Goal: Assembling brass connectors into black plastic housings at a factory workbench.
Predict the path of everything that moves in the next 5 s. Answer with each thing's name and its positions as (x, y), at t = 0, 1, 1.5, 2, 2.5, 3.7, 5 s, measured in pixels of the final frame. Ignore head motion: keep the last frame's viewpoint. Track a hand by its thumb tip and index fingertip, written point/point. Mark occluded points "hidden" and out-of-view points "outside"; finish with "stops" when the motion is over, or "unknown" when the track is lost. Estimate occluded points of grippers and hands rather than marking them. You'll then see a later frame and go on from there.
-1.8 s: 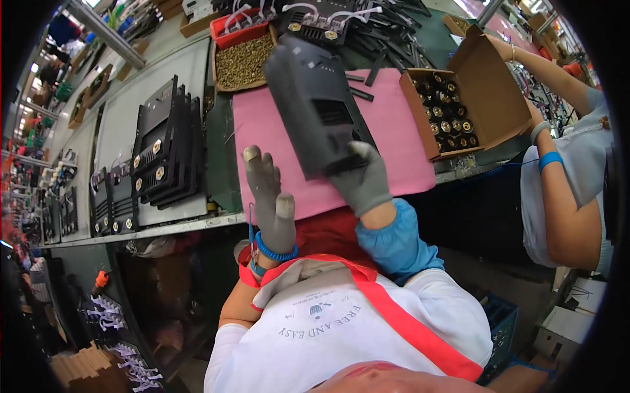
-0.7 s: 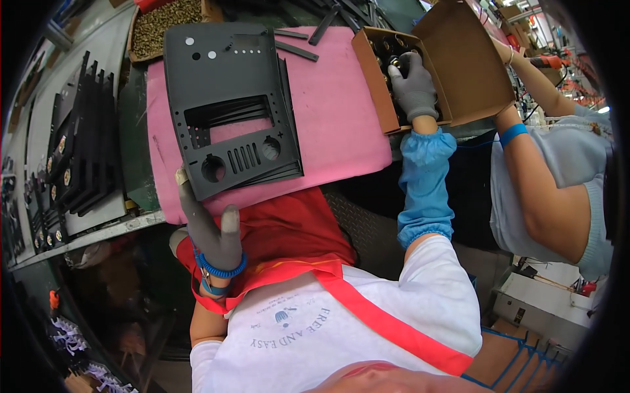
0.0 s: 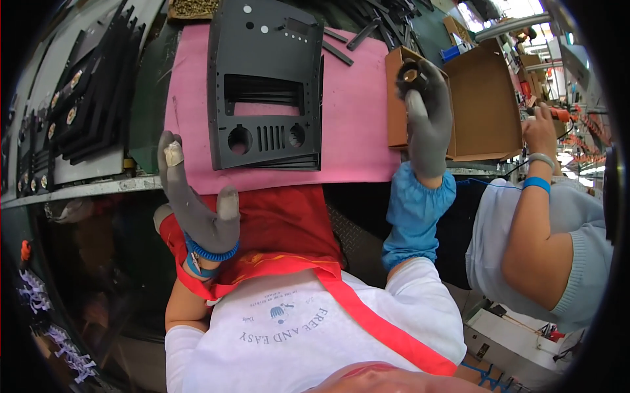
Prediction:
black housing panel: (266, 81) (266, 81) (266, 81) (266, 81) (266, 81) (275, 118) (269, 116)
black and brass connector: (411, 76) (237, 207) (235, 210) (243, 199) (244, 197) (259, 180) (254, 180)
hex nut with black collar: hidden (248, 205) (250, 201) (251, 197) (253, 196) (258, 135) (261, 180)
left hand: (223, 184)/(173, 144) (243, 243)/(220, 214) (215, 215)/(247, 197) (205, 196)/(248, 189) (206, 195)/(248, 184) (224, 182)/(254, 176) (228, 185)/(256, 166)
right hand: (409, 90)/(420, 62) (255, 222)/(245, 196) (252, 249)/(233, 226) (258, 224)/(252, 198) (261, 218)/(251, 192) (268, 154)/(265, 138) (280, 193)/(265, 178)

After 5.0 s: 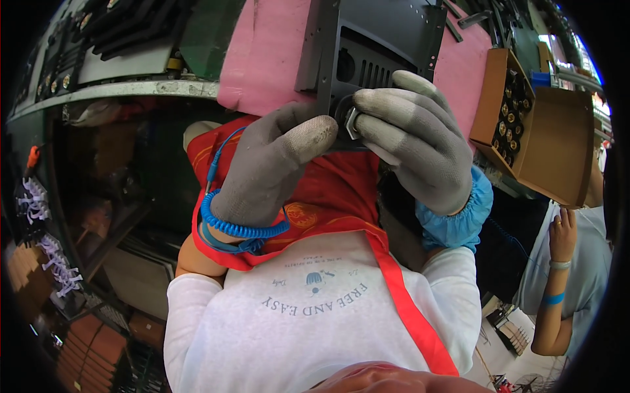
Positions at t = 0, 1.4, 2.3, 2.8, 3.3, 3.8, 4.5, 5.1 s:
black and brass connector: (345, 120) (350, 115) (351, 116) (360, 120) (354, 118) stops
black and brass connector: hidden hidden hidden hidden hidden hidden (430, 162) (334, 189)
left hand: (316, 114)/(345, 105) (316, 112)/(344, 105) (322, 115)/(343, 107) (331, 123)/(339, 111) (321, 116)/(340, 104) (313, 128)/(330, 113) (383, 179)/(415, 161) (315, 214)/(313, 186)
right hand: (366, 145)/(363, 122) (358, 144)/(364, 113) (347, 159)/(365, 116) (381, 165)/(397, 126) (368, 144)/(376, 112) (509, 89)/(522, 77) (425, 185)/(423, 114) (352, 224)/(348, 228)

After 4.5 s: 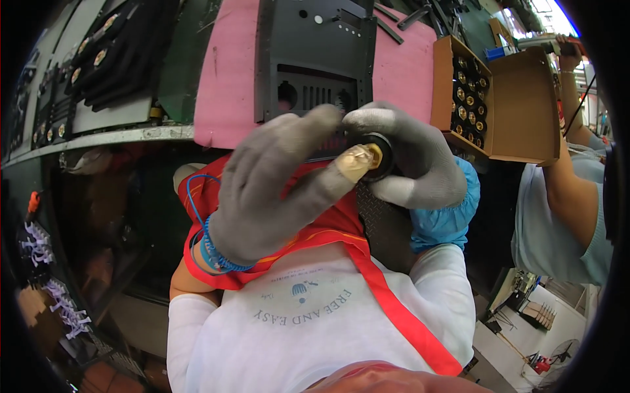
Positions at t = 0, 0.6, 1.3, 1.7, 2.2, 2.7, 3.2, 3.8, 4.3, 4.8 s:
black housing panel: (320, 67) (320, 67) (320, 67) (320, 67) (312, 97) (308, 105) (315, 104) (332, 97) (339, 98) (339, 97)
black and brass connector: (297, 138) (297, 137) (297, 137) (297, 137) (292, 164) (292, 181) (293, 163) (305, 152) (313, 150) (314, 145)
hex nut with black collar: (295, 139) (294, 138) (294, 138) (294, 138) (290, 165) (289, 182) (292, 164) (302, 154) (311, 152) (312, 146)
black and brass connector: (372, 156) (291, 198) (304, 202) (303, 190) (343, 153) (348, 167) (355, 157) (363, 158) (372, 155) (374, 155)
hex nut with black collar: hidden (303, 199) (317, 204) (333, 204) (337, 89) (337, 95) (346, 107) (366, 157) (372, 155) (374, 154)
left hand: (332, 181)/(347, 156) (280, 222)/(274, 198) (282, 209)/(296, 196) (280, 193)/(307, 187) (327, 167)/(336, 145) (311, 184)/(313, 156) (335, 163)/(339, 144) (341, 154)/(350, 145) (349, 154)/(361, 151) (353, 149)/(363, 145)
right hand: (376, 178)/(352, 116) (316, 226)/(307, 227) (323, 238)/(324, 210) (334, 218)/(343, 189) (338, 106)/(346, 93) (339, 114)/(346, 101) (349, 125)/(355, 111) (374, 177)/(366, 153) (371, 175)/(378, 152) (381, 169)/(381, 153)

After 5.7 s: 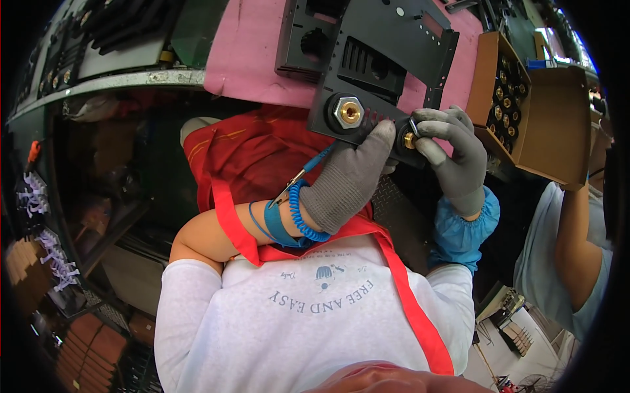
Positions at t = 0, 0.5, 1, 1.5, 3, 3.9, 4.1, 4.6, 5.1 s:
black housing panel: (386, 67) (378, 62) (380, 61) (371, 56) (373, 54) (369, 54) (368, 56) (345, 41) outside
black and brass connector: (348, 112) (344, 107) (349, 111) (339, 106) (346, 112) (330, 111) (326, 109) (299, 106) (211, 70)
hex nut with black collar: (345, 113) (341, 108) (346, 112) (336, 107) (342, 112) (328, 112) (323, 110) (296, 108) (209, 73)
black and brass connector: (408, 140) (405, 132) (407, 134) (406, 131) (404, 128) (409, 138) (407, 136) (392, 124) (305, 67)
hex nut with black collar: (413, 129) (407, 132) (408, 134) (410, 132) (405, 128) (407, 137) (406, 136) (391, 124) hidden
left hand: (389, 128)/(396, 126) (388, 124)/(395, 123) (385, 125)/(393, 126) (384, 121)/(394, 122) (382, 126)/(391, 127) (380, 130)/(388, 128) (380, 129)/(388, 129) (358, 127)/(369, 110) (280, 71)/(290, 58)
right hand: (417, 147)/(418, 129) (411, 151)/(415, 134) (403, 149)/(413, 131) (413, 147)/(413, 132) (386, 145)/(406, 126) (471, 208)/(441, 171) (480, 208)/(454, 171) (402, 145)/(406, 124) (304, 84)/(264, 45)

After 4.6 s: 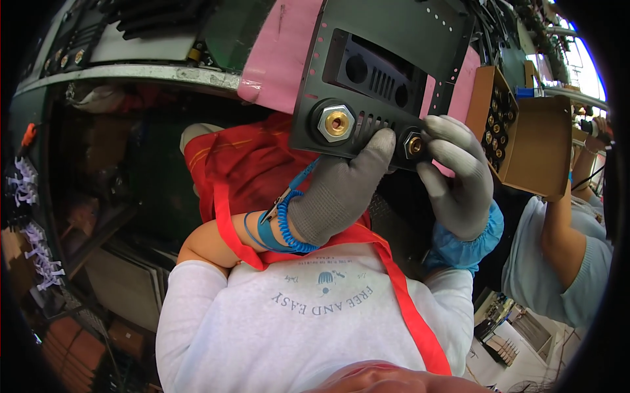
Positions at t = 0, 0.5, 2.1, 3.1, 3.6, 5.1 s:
black housing panel: (382, 71) (319, 1) outside stops
black and brass connector: (336, 123) (268, 75) outside stops
hex nut with black collar: (333, 124) (265, 77) outside stops
black and brass connector: (414, 145) (357, 90) outside stops
hex nut with black collar: (412, 145) hidden outside stops
black and brass connector: hidden hidden hidden (484, 92) (411, 85) (336, 149)
hex nut with black collar: hidden hidden hidden (493, 94) hidden (345, 150)
left hand: (386, 146)/(394, 132) (333, 89)/(340, 79) outside (379, 122)/(387, 103) (375, 123)/(380, 98) (307, 142)/(324, 139)
right hand: (424, 163)/(432, 146) (363, 106)/(345, 67) (511, 59)/(512, 44) (514, 112)/(491, 82) (446, 84)/(400, 72) (348, 177)/(355, 145)

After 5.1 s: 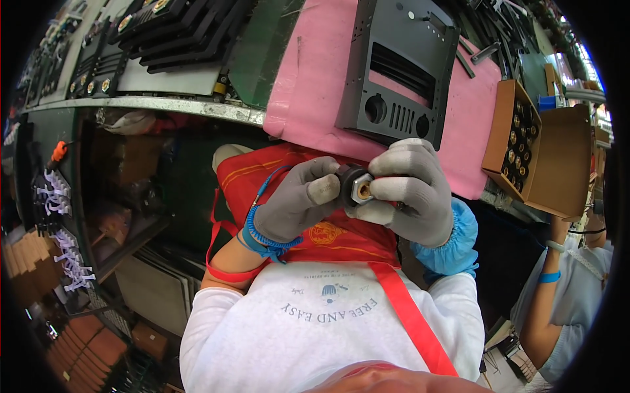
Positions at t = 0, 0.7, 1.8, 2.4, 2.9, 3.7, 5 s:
black housing panel: (404, 64) (404, 64) (405, 68) (399, 73) (405, 84) (399, 88) (399, 83)
black and brass connector: (354, 187) (360, 187) (365, 166) (375, 157) (383, 149) (375, 153) (376, 149)
hex nut with black collar: (362, 188) (371, 189) (401, 83) (395, 82) (400, 87) (385, 95) (380, 148)
left hand: (327, 180)/(344, 175) (337, 179)/(350, 171) (340, 158)/(361, 166) (349, 145)/(376, 147) (351, 143)/(375, 140) (349, 162)/(355, 147) (356, 146)/(374, 141)
right hand: (365, 211)/(370, 185) (362, 215)/(373, 190) (402, 99)/(412, 85) (393, 99)/(403, 85) (394, 103)/(406, 93) (379, 115)/(390, 101) (387, 168)/(389, 146)

